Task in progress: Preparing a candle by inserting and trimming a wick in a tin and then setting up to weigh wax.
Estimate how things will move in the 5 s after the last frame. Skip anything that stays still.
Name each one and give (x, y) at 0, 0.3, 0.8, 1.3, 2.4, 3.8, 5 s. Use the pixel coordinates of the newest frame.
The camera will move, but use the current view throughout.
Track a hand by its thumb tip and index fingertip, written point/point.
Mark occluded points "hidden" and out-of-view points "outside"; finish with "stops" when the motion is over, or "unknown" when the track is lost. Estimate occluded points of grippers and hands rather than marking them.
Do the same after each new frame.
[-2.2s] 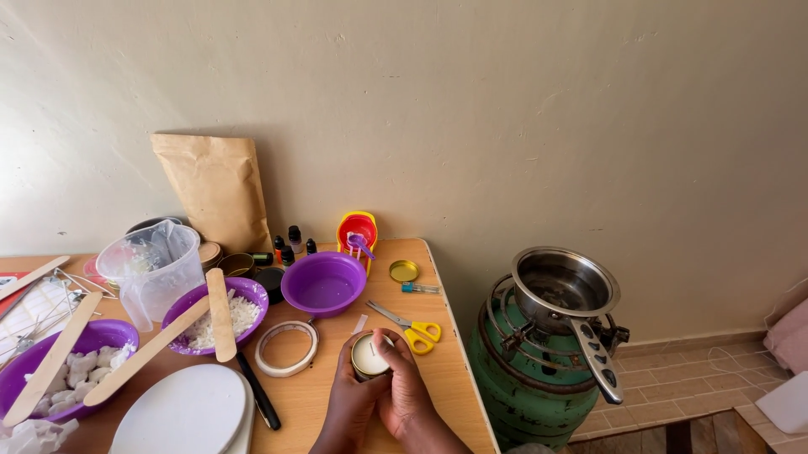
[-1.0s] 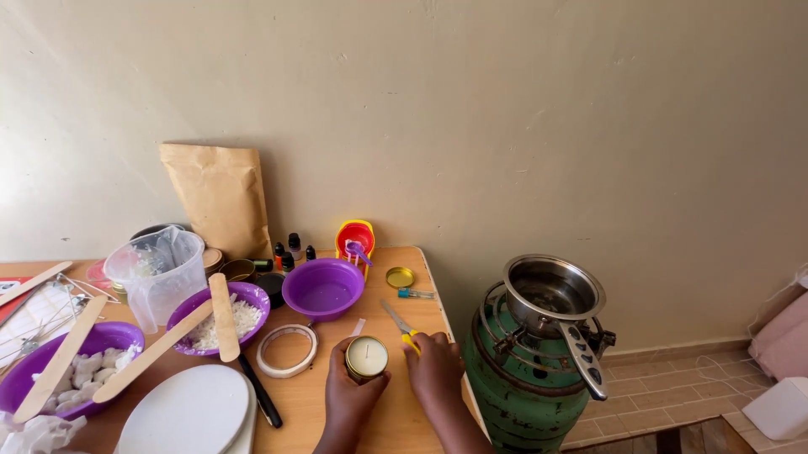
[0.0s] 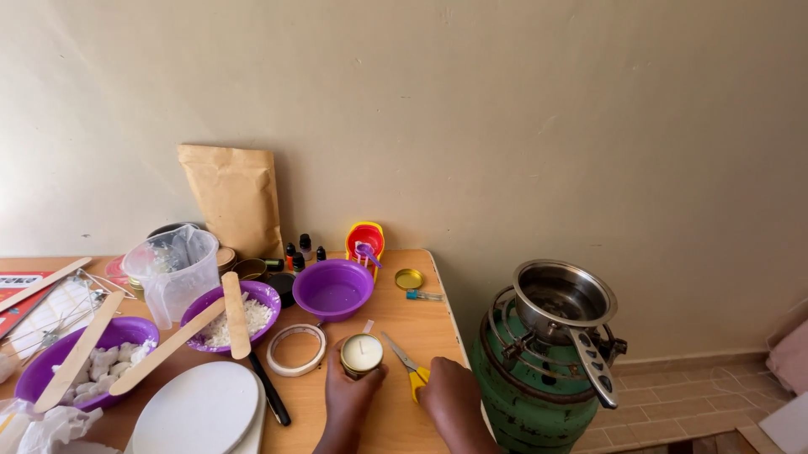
small gold candle tin: (361, 354) (354, 354) (356, 354) (365, 354) (393, 377) stops
yellow-handled scissors: (412, 368) (416, 347) (395, 351) (424, 328) (438, 322) (430, 327) (443, 323)
left hand: (383, 366)/(359, 341) (377, 363)/(347, 343) (375, 366)/(350, 340) (381, 369)/(359, 339) (399, 378)/(389, 359) (393, 373)/(393, 372) (419, 392)/(379, 335)
right hand: (423, 389)/(436, 385) (422, 373)/(420, 369) (377, 387)/(410, 381) (396, 345)/(411, 335) (414, 337)/(427, 328) (404, 345)/(417, 345) (418, 337)/(454, 323)

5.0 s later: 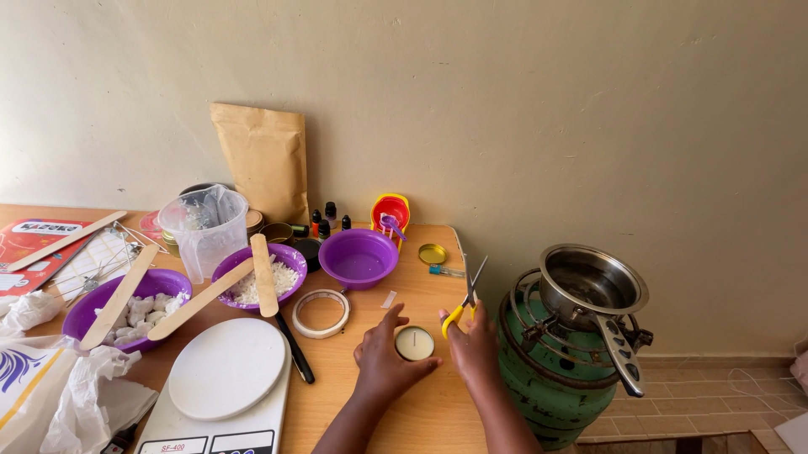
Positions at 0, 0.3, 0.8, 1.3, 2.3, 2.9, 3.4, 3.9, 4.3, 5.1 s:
small gold candle tin: (414, 344) (408, 343) (401, 336) (392, 333) (372, 319) (406, 323) (412, 322) (417, 313) (412, 313) (410, 309)
yellow-handled scissors: (467, 299) (471, 309) (451, 307) (431, 331) (387, 420) (379, 407) stops
left hand: (440, 363)/(403, 306) (425, 360)/(397, 311) (422, 362)/(367, 306) (404, 350)/(365, 309) (387, 333)/(348, 304) (406, 339)/(387, 310) (393, 337)/(386, 321) (391, 338)/(385, 307) stops
right hand: (442, 311)/(477, 300) (446, 306)/(452, 330) (436, 324)/(457, 301) (430, 353)/(447, 316) (389, 432)/(387, 409) (403, 338)/(419, 312) (405, 344)/(432, 317) (417, 332)/(433, 297) (413, 332)/(424, 296) (405, 328)/(424, 289)

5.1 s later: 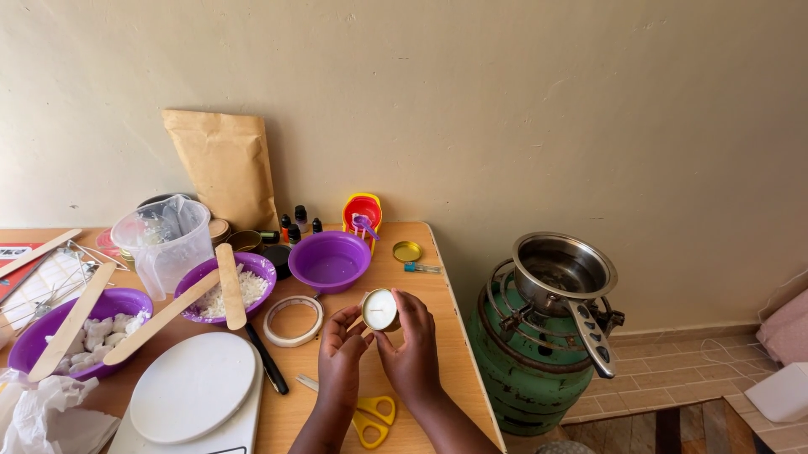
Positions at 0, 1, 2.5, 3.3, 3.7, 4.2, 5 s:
small gold candle tin: (381, 310) (388, 315) (387, 265) stops
yellow-handled scissors: (357, 411) (357, 411) (357, 411) (357, 411) (368, 419) (379, 379) (386, 315)
left hand: (360, 338)/(356, 310) (373, 344)/(365, 314) (364, 343)/(359, 317) (337, 338)/(341, 322) (334, 354)/(346, 340) (361, 410)/(354, 387) (377, 379)/(363, 344)
right hand: (378, 330)/(394, 290) (385, 340)/(406, 318) (386, 308)/(386, 286) (381, 321)/(384, 318) (356, 444)/(364, 396) (379, 404)/(393, 382) (400, 325)/(393, 309)

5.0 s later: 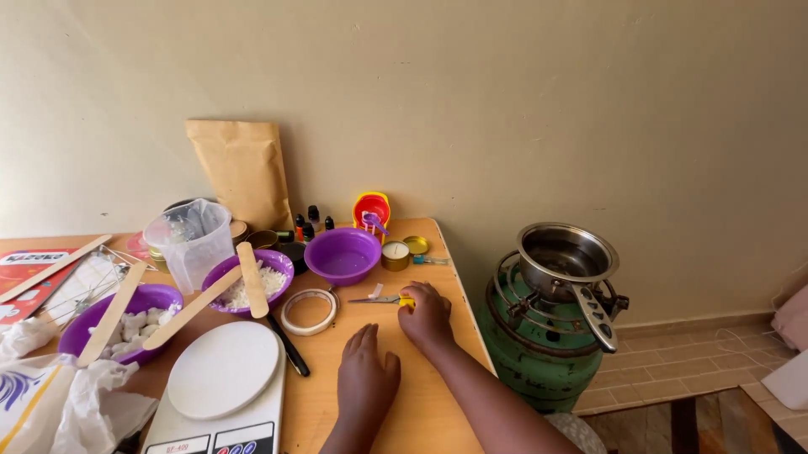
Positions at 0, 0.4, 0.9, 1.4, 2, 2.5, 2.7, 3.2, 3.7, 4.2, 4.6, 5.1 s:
small white strip of tape backing: (376, 290) (376, 290) hidden hidden hidden (435, 280) stops
white digital kitchen scale: (221, 392) (221, 392) (221, 392) (221, 392) (221, 392) (221, 392) (221, 392) (226, 381) (306, 410) (400, 373) (382, 350) (382, 356)
left hand: (387, 357)/(373, 326) (399, 342)/(371, 305) (401, 337)/(371, 309) (400, 337)/(372, 309) (396, 345)/(374, 316) (361, 360)/(340, 330) (213, 356)/(188, 343) (200, 360)/(175, 384) (272, 385)/(245, 415) (339, 368)/(356, 371) (325, 344)/(333, 335) (327, 340)/(332, 328)
right hand: (407, 308)/(400, 294) (372, 301)/(377, 292) (383, 270)/(383, 271) (427, 279)/(428, 282) (434, 298)/(426, 280) (442, 302)/(425, 291) (450, 296)/(442, 285) (274, 414)/(278, 382) (347, 369)/(369, 401) (438, 330)/(448, 358) (421, 338)/(432, 355) (422, 323)/(425, 329)

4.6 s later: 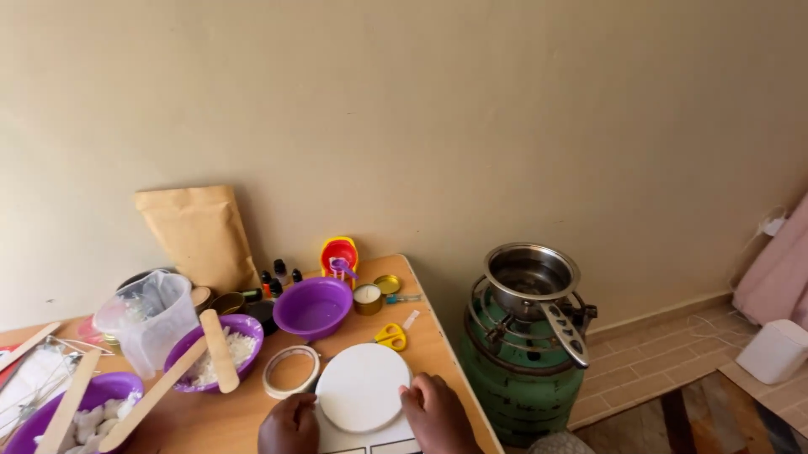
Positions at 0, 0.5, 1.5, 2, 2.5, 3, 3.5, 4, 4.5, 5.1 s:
white digital kitchen scale: (366, 406) (365, 414) (361, 418) (361, 418) (361, 418) (361, 419) (353, 426) (352, 428) (355, 432) (357, 434)
black pen: (264, 417) (264, 417) (264, 417) (288, 403) (252, 435) stops
left hand: (305, 410)/(313, 398) (305, 407)/(310, 393) (289, 399)/(284, 392) (280, 424)/(271, 416) (291, 396)/(300, 385) (320, 389)/(313, 372) (314, 393)/(308, 375) (331, 398)/(317, 375) (331, 399)/(324, 376) (332, 398)/(325, 378)
right hand: (403, 389)/(417, 406) (401, 372)/(406, 378) (413, 368)/(407, 353) (406, 365)/(396, 363) (408, 356)/(398, 355) (386, 369)/(381, 357) (367, 389)/(370, 360) (362, 393)/(369, 362) (372, 392)/(374, 374) (374, 383)/(377, 363)

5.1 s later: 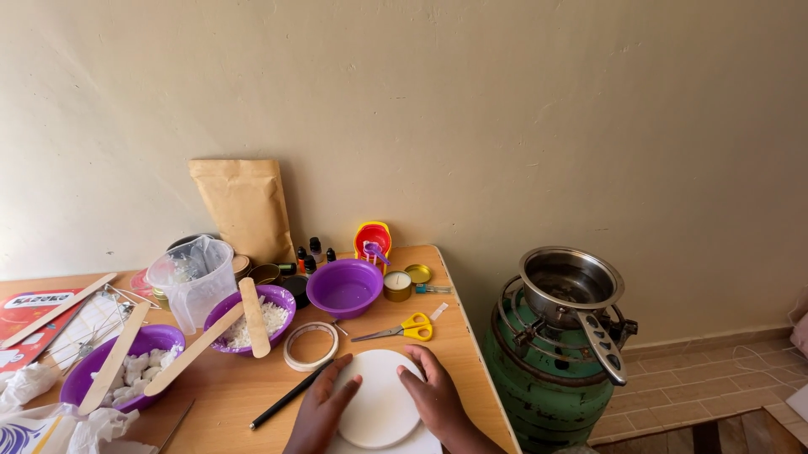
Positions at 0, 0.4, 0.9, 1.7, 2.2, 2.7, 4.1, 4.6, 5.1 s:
brown paper pouch: (245, 211) (245, 211) (245, 211) (245, 211) (245, 211) (239, 207) (235, 248) (182, 406) (166, 431)
left hand: (357, 376)/(351, 356) (351, 378)/(344, 357) (358, 381)/(345, 357) (302, 359)/(312, 358) (285, 351)/(291, 380) (293, 349)/(286, 382) (217, 391)/(235, 392) unknown
right hand: (400, 367)/(403, 347) (406, 363)/(407, 344) (394, 369)/(395, 350) (412, 359)/(407, 348) (325, 241)/(327, 235) (270, 187)/(285, 182) (311, 155)/(310, 171) (276, 324)/(263, 337) (241, 418)/(248, 376)

